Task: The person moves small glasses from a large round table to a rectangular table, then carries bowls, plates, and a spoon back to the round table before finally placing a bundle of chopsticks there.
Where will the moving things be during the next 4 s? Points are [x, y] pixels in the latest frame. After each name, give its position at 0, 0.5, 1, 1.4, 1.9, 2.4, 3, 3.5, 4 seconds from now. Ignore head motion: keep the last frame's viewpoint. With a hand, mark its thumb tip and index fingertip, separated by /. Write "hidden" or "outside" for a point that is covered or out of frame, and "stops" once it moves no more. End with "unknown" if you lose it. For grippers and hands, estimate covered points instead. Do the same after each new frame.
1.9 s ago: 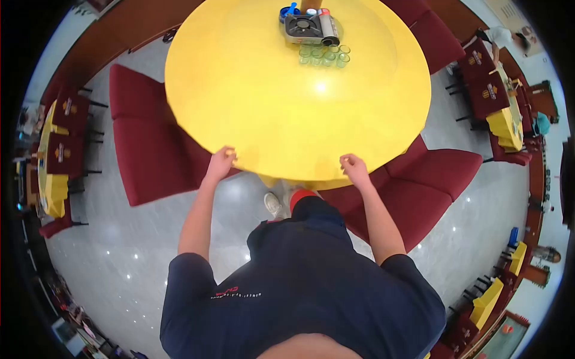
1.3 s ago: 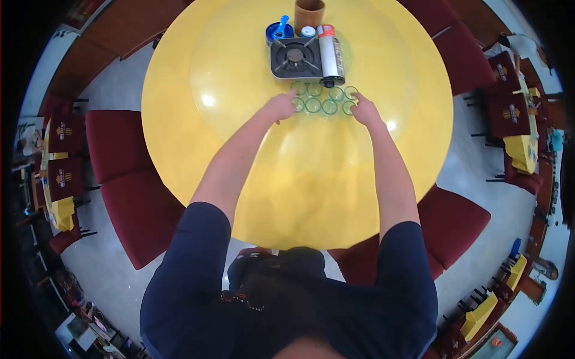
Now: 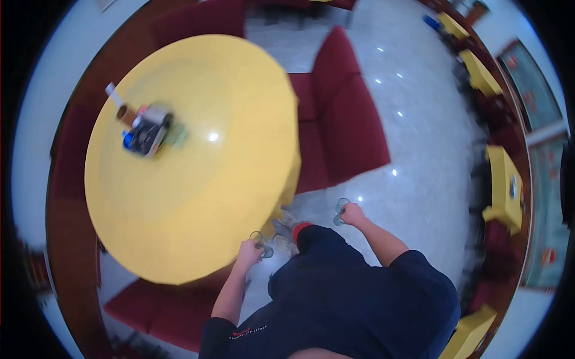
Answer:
small green glass: [257, 239] [346, 224] [390, 192] [397, 172] [457, 164] [448, 143] [495, 166] [495, 179] [495, 180]
small green glass: [266, 251] [339, 237] [382, 203] [391, 182] [453, 171] [446, 150] [493, 167] [493, 178] [493, 179]
small green glass: [343, 205] [393, 274] [419, 276] [435, 263] [439, 258] [478, 218] [497, 189] stops
small green glass: [340, 218] [381, 274] [410, 274] [428, 262] [434, 253] [474, 214] [495, 188] stops
left hand: [262, 249]/[264, 248] [335, 233]/[333, 231] [380, 198]/[378, 197] [389, 178]/[386, 175] [452, 169]/[450, 168] [446, 149]/[443, 148] [493, 167]/[492, 167] [493, 178]/[492, 177] [493, 179]/[492, 179]
right hand: [343, 215]/[344, 213] [379, 275]/[379, 277] [408, 276]/[406, 278] [425, 264]/[424, 267] [433, 255]/[431, 258] [474, 217]/[472, 218] [495, 188]/[494, 190] stops

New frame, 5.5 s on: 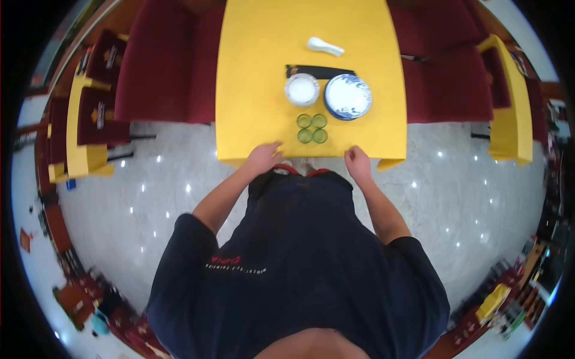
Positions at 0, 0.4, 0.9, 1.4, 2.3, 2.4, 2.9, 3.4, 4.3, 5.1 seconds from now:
left hand: [281, 154]/[280, 144] [231, 183]/[228, 182] [347, 227]/[345, 221] outside outside outside outside outside outside outside
right hand: [346, 153]/[350, 151] [347, 233]/[345, 235] [327, 272]/[324, 271] [329, 297]/[326, 295] [345, 315]/[343, 312] [351, 320]/[349, 318] [378, 341]/[375, 340] [380, 349]/[378, 348] outside outside

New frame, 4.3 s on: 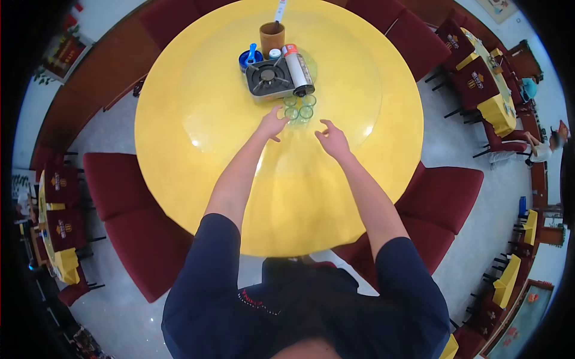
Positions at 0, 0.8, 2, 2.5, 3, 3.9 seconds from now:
small green glass: [290, 101] [290, 136] [386, 288] [407, 293] [437, 306] [458, 324]
small green glass: [292, 114] [288, 152] [374, 290] [399, 295] [430, 308] [455, 324]
small green glass: [308, 101] [324, 151] [346, 358] outside outside outside
small green glass: [306, 113] [315, 163] [344, 351] [335, 354] [376, 355] [412, 357]
left hand: [290, 119]/[283, 109] [287, 153]/[286, 151] [372, 280]/[372, 276] [397, 285]/[398, 281] [428, 300]/[427, 298] [453, 319]/[453, 317]
right hand: [319, 133]/[323, 124] [317, 168]/[318, 164] [338, 348]/[337, 346] [329, 352]/[326, 351] [369, 353]/[368, 353] [405, 357]/[403, 355]

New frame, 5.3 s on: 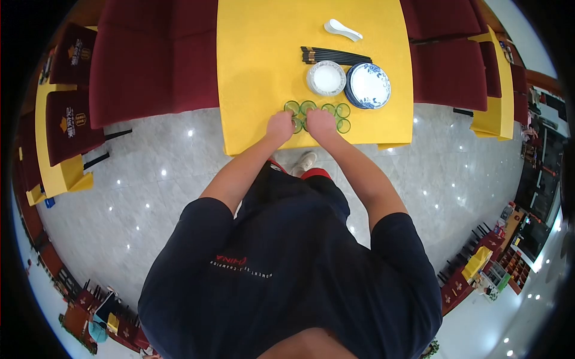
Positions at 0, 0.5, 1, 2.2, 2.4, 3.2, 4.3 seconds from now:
small green glass: [342, 126] [342, 126] [342, 126] [331, 93] stops
small green glass: [291, 109] [284, 90] [281, 77] stops
small green glass: [295, 125] [285, 107] [280, 94] stops
small green glass: [308, 109] [301, 90] [298, 78] stops
small green glass: [308, 124] [301, 106] [297, 94] stops
left hand: [291, 121]/[291, 117] [283, 102]/[282, 99] [269, 105]/[264, 90] [228, 185]/[226, 180] [221, 181]/[219, 176] [264, 134]/[262, 135] [290, 268]/[297, 239]
right hand: [311, 120]/[313, 117] [308, 103]/[309, 100] [376, 159]/[375, 161] [330, 104]/[332, 100] [328, 102]/[330, 97] [334, 220]/[332, 221] unknown

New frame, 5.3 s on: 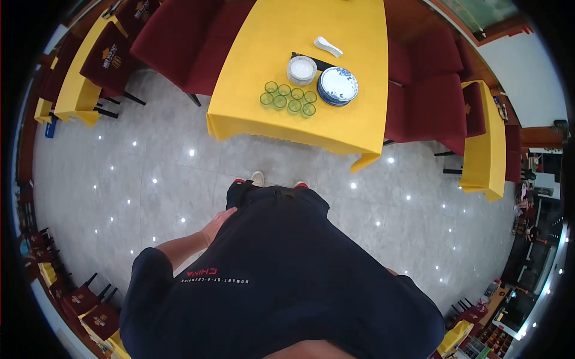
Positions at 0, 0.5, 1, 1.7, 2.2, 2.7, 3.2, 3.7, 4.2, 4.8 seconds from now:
stack of white ceramic spoons: [327, 47] [327, 47] [327, 47] [327, 47] [327, 47] [327, 47] [327, 47] [322, 46] [338, 52] [379, 162]
left hand: [234, 234]/[238, 215] [244, 225]/[248, 207] [243, 222]/[248, 206] [242, 222]/[246, 205] [231, 216]/[236, 200] [216, 209]/[225, 194] [242, 195]/[247, 179] [298, 178]/[290, 180] [301, 171]/[294, 163] [272, 143]/[271, 139]

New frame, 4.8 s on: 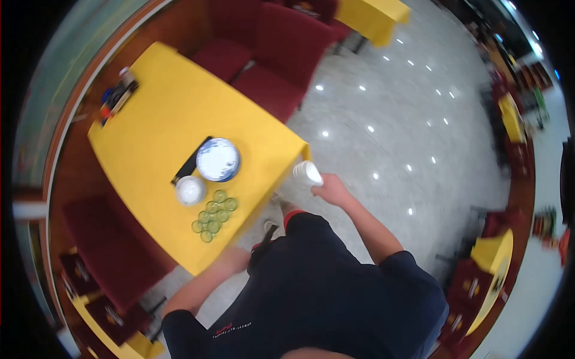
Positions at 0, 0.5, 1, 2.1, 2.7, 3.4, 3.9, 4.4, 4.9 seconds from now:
stack of white ceramic spoons: [309, 174] [389, 244] [439, 265] [490, 239] [499, 245] [498, 262] [494, 276] stops
left hand: [244, 265]/[240, 263] [394, 247]/[397, 239] [444, 264]/[442, 266] [492, 237]/[490, 239] [500, 244]/[498, 246] [504, 237]/[502, 235] [489, 209]/[487, 206] [502, 218]/[500, 215] [500, 219]/[498, 216]
right hand: [315, 190]/[315, 184] [383, 261]/[380, 256] [432, 268]/[430, 265] [490, 238]/[490, 241] [501, 244]/[501, 247] [498, 259]/[497, 263] [493, 274]/[494, 277] stops

